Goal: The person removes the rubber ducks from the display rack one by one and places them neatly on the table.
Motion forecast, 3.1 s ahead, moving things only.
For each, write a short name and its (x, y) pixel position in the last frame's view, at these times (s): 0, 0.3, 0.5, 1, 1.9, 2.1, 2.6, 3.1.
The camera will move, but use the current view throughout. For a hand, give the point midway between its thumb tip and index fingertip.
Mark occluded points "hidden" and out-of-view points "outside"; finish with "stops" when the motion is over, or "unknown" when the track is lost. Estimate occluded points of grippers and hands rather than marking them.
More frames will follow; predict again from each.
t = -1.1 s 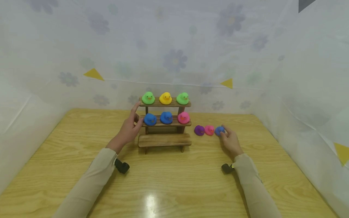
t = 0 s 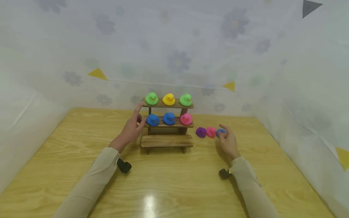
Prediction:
right hand: (221, 128) (213, 126) (210, 125) (203, 121) (191, 118) (190, 118) (187, 118) (187, 118)

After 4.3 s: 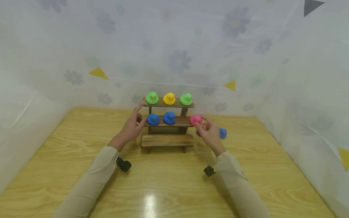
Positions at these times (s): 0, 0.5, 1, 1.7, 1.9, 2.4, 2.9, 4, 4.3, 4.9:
pink rubber duck: (196, 121) (201, 123) (205, 129) (204, 136) (203, 139) (203, 141) stops
right hand: (197, 120) (202, 123) (205, 129) (204, 136) (204, 138) (204, 140) (205, 140) (202, 135) (201, 134) (197, 126)

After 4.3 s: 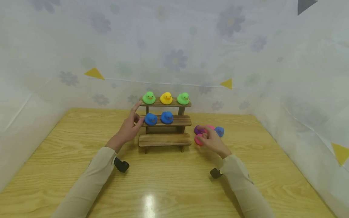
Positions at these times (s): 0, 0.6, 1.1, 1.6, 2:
right hand: (198, 133) (195, 125) (191, 121) (187, 118) (185, 118)

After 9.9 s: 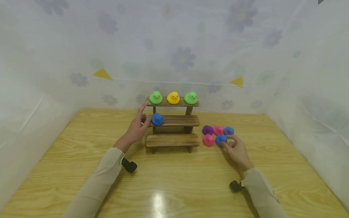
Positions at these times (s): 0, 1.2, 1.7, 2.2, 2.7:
right hand: (224, 140) (224, 135) (214, 133) (206, 131) (201, 131)

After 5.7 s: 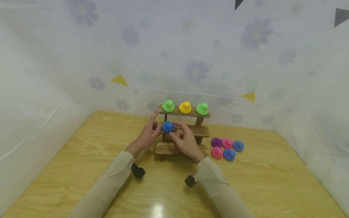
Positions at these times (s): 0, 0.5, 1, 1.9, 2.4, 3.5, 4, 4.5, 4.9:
blue rubber duck: (168, 127) (168, 127) (170, 128) (180, 131) (188, 131) (201, 133) (208, 134) (216, 136) (226, 138)
right hand: (172, 128) (170, 127) (173, 127) (184, 131) (191, 132) (204, 134) (212, 136) (220, 138) (230, 140)

